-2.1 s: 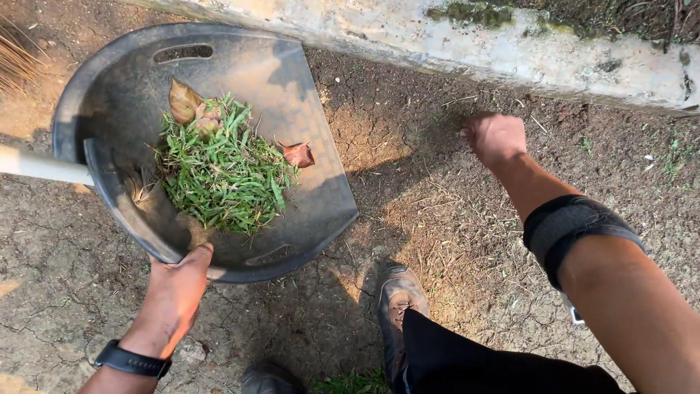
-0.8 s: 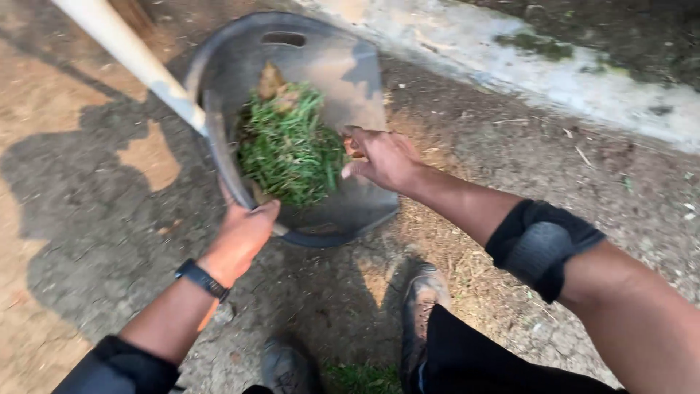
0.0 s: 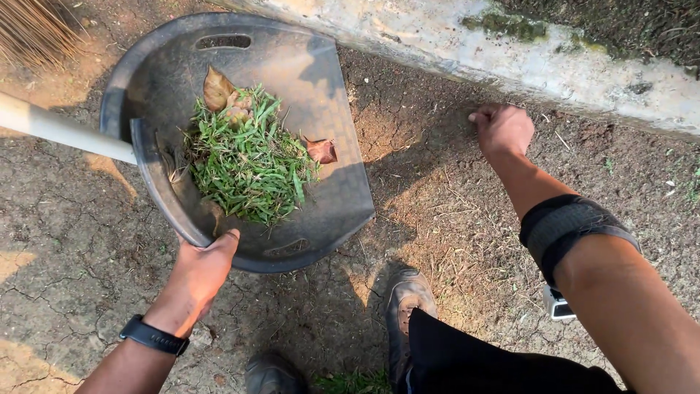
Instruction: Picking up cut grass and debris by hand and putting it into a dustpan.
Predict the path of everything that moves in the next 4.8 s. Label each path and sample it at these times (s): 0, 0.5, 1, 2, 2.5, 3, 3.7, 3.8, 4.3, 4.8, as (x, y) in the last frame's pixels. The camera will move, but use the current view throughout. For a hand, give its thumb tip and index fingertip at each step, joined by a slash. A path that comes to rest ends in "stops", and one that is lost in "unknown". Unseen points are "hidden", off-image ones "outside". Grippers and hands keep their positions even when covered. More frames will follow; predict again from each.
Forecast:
grey dustpan with white handle: (241, 142) (248, 144) (256, 141) (241, 151) (239, 151) (249, 153) (171, 175) (171, 180) (167, 168) (206, 149)
left hand: (234, 231)/(234, 222) (236, 233)/(219, 230) (239, 221)/(168, 187) (234, 232)/(182, 204) (232, 231)/(181, 204) (227, 211)/(154, 175) (124, 228)/(88, 207) (124, 228)/(81, 203) (153, 239)/(82, 211) (180, 234)/(154, 219)
right hand: (471, 118)/(477, 122) (459, 118)/(463, 105) (264, 164)/(268, 159) (442, 115)/(450, 108) (433, 118)/(438, 120) (333, 128)/(327, 121) (380, 204)/(392, 193) (381, 204)/(395, 195) (382, 214)/(398, 207) (396, 176)/(409, 180)

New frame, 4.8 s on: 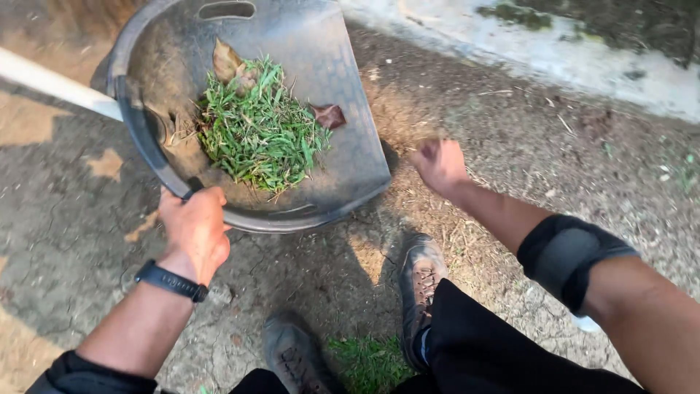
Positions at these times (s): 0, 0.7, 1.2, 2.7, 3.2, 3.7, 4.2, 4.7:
grey dustpan with white handle: (249, 115) (423, 82) (476, 123) (466, 133) (501, 125) (500, 137) (466, 125) (448, 116)
left hand: (221, 191)/(198, 177) (359, 132)/(352, 94) (424, 161)/(416, 125) (417, 163)/(391, 108) (443, 145)/(442, 74) (448, 138)/(436, 51) (414, 126)/(403, 48) (405, 130)/(388, 51)
right hand: (415, 156)/(425, 161) (624, 149)/(622, 125) (580, 246)/(576, 239) (483, 206)/(488, 199) (486, 194)/(490, 192) (499, 220)/(495, 205) (603, 169)/(603, 185) (597, 140)/(590, 123)

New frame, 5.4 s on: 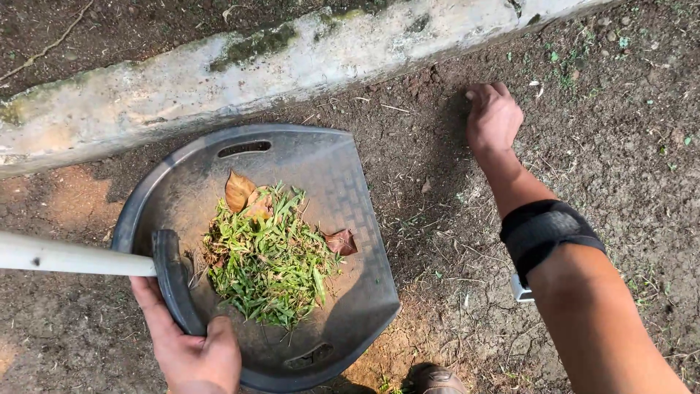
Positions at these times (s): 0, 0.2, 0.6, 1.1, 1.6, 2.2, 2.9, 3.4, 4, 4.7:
grey dustpan with white handle: (262, 254) (262, 254) (268, 256) (266, 266) (259, 267) (246, 282) (239, 285) (251, 284) (254, 283) (254, 290)
left hand: (216, 322)/(127, 276) (217, 321)/(128, 277) (222, 316)/(132, 275) (221, 319)/(134, 282) (216, 324)/(126, 288) (212, 350)/(112, 320) (205, 347)/(107, 317) (211, 340)/(121, 310) (216, 337)/(125, 311) (220, 339)/(127, 314)
right hand: (473, 95)/(470, 92) (465, 99)/(464, 101) (426, 122)/(437, 117) (372, 233)/(368, 227) (419, 213)/(417, 205) (372, 186)/(370, 184) (352, 252)/(354, 240) (400, 225)/(399, 218) (409, 216)/(410, 211) (401, 225)/(409, 214)

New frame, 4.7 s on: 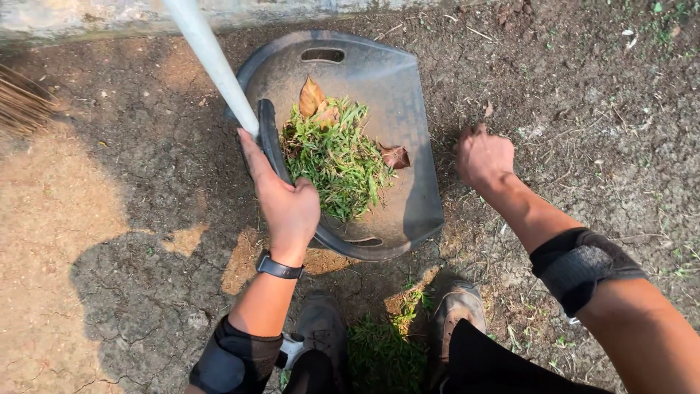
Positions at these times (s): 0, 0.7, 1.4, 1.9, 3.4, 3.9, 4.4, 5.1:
grey dustpan with white handle: (339, 144) (348, 146) (342, 144) (349, 144) (355, 140) (344, 137) (343, 140) (338, 138)
left hand: (299, 182)/(234, 130) (303, 180)/(242, 128) (301, 185)/(241, 136) (302, 184)/(245, 132) (307, 182)/(252, 133) (299, 180)/(240, 129) stops
right hand: (462, 146)/(470, 139) (423, 169)/(433, 167) (581, 162)/(599, 155) (586, 162)/(603, 182) (555, 171)/(549, 166) (488, 175)/(489, 172) (481, 192)/(484, 189) (405, 190)/(408, 173)

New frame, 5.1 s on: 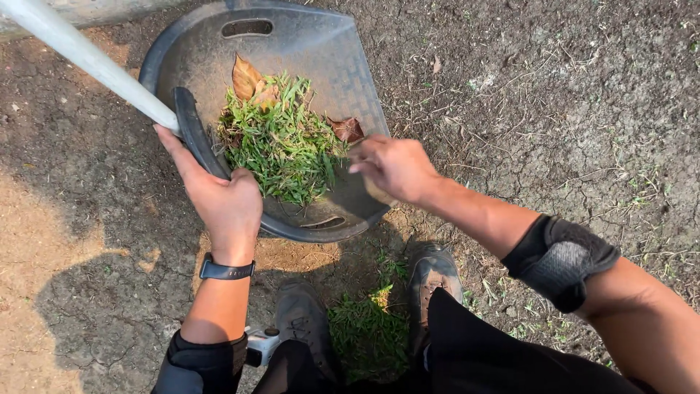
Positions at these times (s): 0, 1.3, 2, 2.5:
grey dustpan with white handle: (271, 120) (268, 127) (289, 135) (297, 118)
left hand: (239, 175)/(153, 126) (238, 185)/(146, 136) (257, 183)/(176, 131) (258, 175)/(184, 128)
right hand: (355, 167)/(357, 148) (420, 110)/(414, 106) (361, 175)/(365, 158) (534, 161)/(540, 164)

